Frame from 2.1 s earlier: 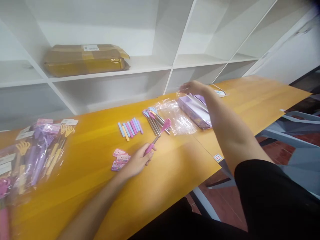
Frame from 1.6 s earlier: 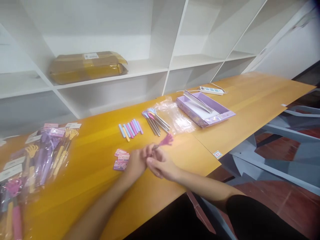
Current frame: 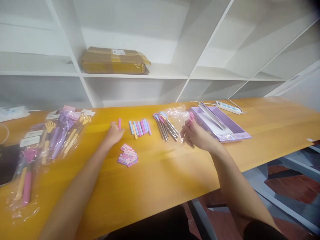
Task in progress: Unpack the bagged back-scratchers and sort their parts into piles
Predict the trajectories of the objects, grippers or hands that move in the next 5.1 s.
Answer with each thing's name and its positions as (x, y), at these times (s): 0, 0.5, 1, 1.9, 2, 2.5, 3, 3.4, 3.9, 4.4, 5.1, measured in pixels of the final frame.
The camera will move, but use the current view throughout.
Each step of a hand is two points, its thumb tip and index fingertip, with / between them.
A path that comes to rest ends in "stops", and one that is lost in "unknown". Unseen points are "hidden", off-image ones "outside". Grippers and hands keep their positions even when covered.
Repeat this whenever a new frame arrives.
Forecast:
pink back-scratcher with metal shaft: (189, 124) (167, 127) (168, 126) hidden hidden hidden hidden hidden hidden hidden hidden
pink handle grip: (120, 124) (128, 127) stops
yellow back-scratcher with metal shaft: (81, 129) (81, 129) (80, 126) (133, 129) (133, 129) (133, 131) (136, 133) (138, 129) (136, 128) (115, 117) (154, 116)
yellow handle grip: (71, 144) (71, 144) hidden hidden hidden hidden hidden hidden hidden hidden (146, 143)
clear plastic bag: (77, 134) (77, 134) (78, 130) (135, 127) (136, 126) (136, 127) (137, 130) (140, 126) (135, 127) (117, 109) (181, 91)
pink label card: hidden hidden hidden (147, 118) (146, 116) (149, 114) (151, 114) (158, 112) (157, 111) (152, 115) (129, 158)
left hand: (121, 129)/(118, 125) (131, 132)/(134, 128) (86, 132)/(82, 125) (139, 133)/(134, 115) (138, 133)/(133, 114) (138, 135)/(134, 122) (140, 138)/(137, 122) (142, 131)/(140, 119) (140, 129)/(139, 116) (124, 117)/(122, 112) (152, 150)/(146, 150)
right hand: (181, 127)/(183, 133) (167, 119)/(169, 121) (165, 114)/(166, 116) (146, 120)/(145, 118) (147, 121)/(145, 117) (154, 118)/(151, 117) (155, 119)/(154, 122) (163, 108)/(163, 102) (167, 103)/(158, 109) (147, 114)/(148, 118) (177, 38)/(162, 62)

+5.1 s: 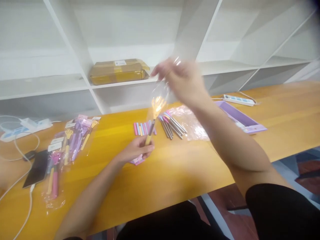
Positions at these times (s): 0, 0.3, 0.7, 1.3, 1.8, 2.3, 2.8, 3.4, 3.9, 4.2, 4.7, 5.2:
yellow back-scratcher with metal shaft: (154, 117) (163, 127) (158, 123) (170, 168) (170, 186) (200, 172) (177, 110) (171, 128) (173, 125) (174, 122) stops
yellow handle grip: (148, 141) (148, 140) (146, 136) (148, 148) (150, 158) (105, 125) (134, 130) (136, 133) stops
clear plastic bag: (160, 97) (195, 91) (187, 107) (187, 107) (187, 107) (187, 107) hidden hidden hidden hidden hidden hidden
yellow back-scratcher with metal shaft: (90, 131) (90, 131) (90, 131) (90, 131) (90, 131) (90, 131) (90, 131) (90, 131) (110, 132) (124, 132) (130, 132) (137, 136)
yellow handle grip: (85, 142) (85, 142) (85, 142) (85, 142) (85, 142) (85, 142) (85, 142) (85, 142) (100, 147) (110, 151) (120, 162) (121, 167)
clear plastic bag: (89, 134) (89, 134) (89, 134) (89, 134) (89, 134) (89, 134) (89, 134) (89, 134) (107, 136) (121, 137) (128, 139) (133, 141)
left hand: (154, 147)/(150, 148) (151, 139)/(144, 147) (148, 139)/(148, 143) (155, 148)/(147, 157) (156, 151)/(144, 154) (111, 126)/(112, 130) (135, 133)/(137, 128) (102, 130)/(102, 126) unknown
right hand: (159, 56)/(154, 72) (202, 57)/(209, 63) (190, 93)/(192, 86) (152, 152)/(159, 167) (152, 170)/(160, 177) (186, 159)/(182, 172) (178, 118)/(177, 120) (170, 121)/(173, 121) (152, 119)/(153, 122) (136, 118)/(139, 117) (138, 118)/(140, 115) (145, 119)/(144, 121)

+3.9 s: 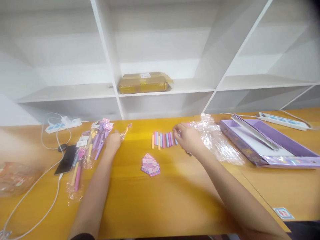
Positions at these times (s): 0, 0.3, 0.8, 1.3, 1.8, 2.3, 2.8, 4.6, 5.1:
yellow back-scratcher with metal shaft: (130, 136) (144, 139) (153, 140) (160, 144) (158, 143) (160, 146) (151, 141) (172, 136) (177, 163)
yellow handle grip: (120, 149) (128, 154) (140, 167) (143, 171) (140, 170) hidden hidden (161, 162) (160, 187)
clear plastic bag: (127, 139) (141, 143) (151, 146) (158, 149) (157, 146) (164, 145) (155, 139) (176, 128) (238, 118)
pink label card: hidden (157, 124) (154, 125) (156, 128) (161, 130) (164, 134) (157, 130) hidden (150, 158)
right hand: (174, 130)/(174, 133) (157, 127)/(160, 126) (161, 127)/(163, 125) (168, 130)/(167, 131) (179, 122)/(180, 116) (177, 128)/(176, 131) (170, 132)/(174, 126) (176, 114)/(173, 121) (240, 92)/(234, 92)

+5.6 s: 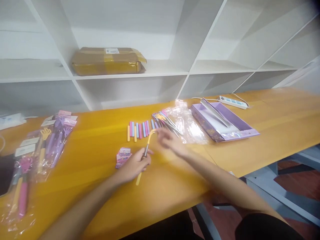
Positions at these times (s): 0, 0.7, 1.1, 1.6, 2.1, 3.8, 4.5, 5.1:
yellow back-scratcher with metal shaft: (148, 144) (174, 190) (189, 228) (181, 116) (168, 127) (167, 133) stops
yellow handle grip: (139, 177) (147, 171) (92, 129) (125, 134) (127, 138) stops
pink label card: hidden hidden hidden hidden hidden (129, 131) (130, 133) (138, 134)
left hand: (151, 157)/(152, 157) (153, 165)/(142, 176) (99, 129)/(97, 137) (124, 138)/(125, 131) (97, 134)/(97, 129) (127, 155)/(125, 168) (126, 155)/(126, 171) (127, 153)/(128, 161)
right hand: (157, 133)/(155, 130) (155, 180)/(162, 198) outside (175, 122)/(175, 120) (167, 124)/(167, 121) unknown

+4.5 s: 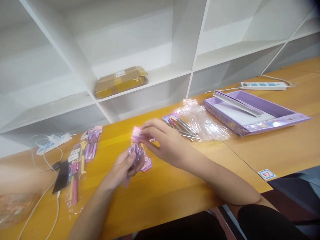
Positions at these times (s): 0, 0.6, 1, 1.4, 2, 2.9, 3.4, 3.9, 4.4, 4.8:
purple back-scratcher with metal shaft: (134, 153) (135, 152) (124, 144) (137, 147) (184, 121) (168, 144) (160, 145) (176, 163) (185, 209) (187, 222)
purple handle grip: (127, 181) (122, 178) (126, 173) (129, 170) (173, 144) (167, 172) (157, 171) (165, 170) (163, 180) (159, 177)
clear plastic bag: (133, 154) (135, 150) (127, 137) (136, 140) (189, 95) (201, 89) (192, 121) (192, 121) (192, 121) hidden
pink label card: (137, 135) (143, 135) (148, 124) (139, 158) (139, 158) (139, 158) (139, 158) (139, 158) hidden hidden
left hand: (134, 151)/(138, 165) (135, 150)/(139, 158) (128, 145)/(130, 150) (137, 138)/(143, 145) (164, 161)/(161, 167) (174, 153)/(174, 148) (164, 156)/(168, 151) (167, 170)/(166, 172) (169, 169)/(159, 179) (160, 164)/(150, 170)
right hand: (142, 139)/(141, 139) (155, 124)/(149, 130) (149, 121)/(150, 126) (144, 123)/(137, 131) (191, 63)/(188, 68) (212, 78)/(203, 83) (177, 117)/(173, 114) (170, 161)/(169, 168) (162, 192)/(173, 213) (170, 208)/(179, 219)

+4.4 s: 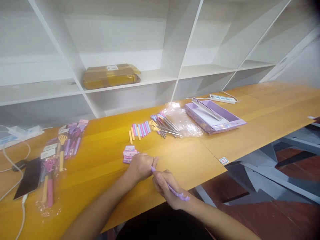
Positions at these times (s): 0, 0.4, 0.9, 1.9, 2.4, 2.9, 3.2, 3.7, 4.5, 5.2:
purple back-scratcher with metal shaft: (173, 189) (174, 199) (197, 171) (165, 151) (166, 163) (172, 165) (168, 148) (165, 180) (170, 197) (182, 176)
purple handle grip: (153, 169) (149, 167) (143, 154) (145, 154) (146, 158) (146, 158) (146, 150) (143, 159) (148, 168) (130, 147)
left hand: (158, 159)/(149, 169) (150, 155)/(141, 161) (141, 145)/(136, 156) (145, 152)/(144, 161) (146, 152)/(145, 161) (147, 148)/(145, 158) (141, 146)/(141, 148) (145, 147)/(138, 156) (149, 151)/(141, 160) (127, 135)/(120, 146)
right hand: (156, 175)/(164, 193) (162, 189)/(168, 198) (176, 162)/(162, 154) (155, 148)/(161, 158) (149, 152)/(162, 167) (153, 150)/(166, 166) (149, 140)/(144, 146) (144, 162)/(151, 175) (151, 181)/(158, 188) (160, 170)/(153, 167)

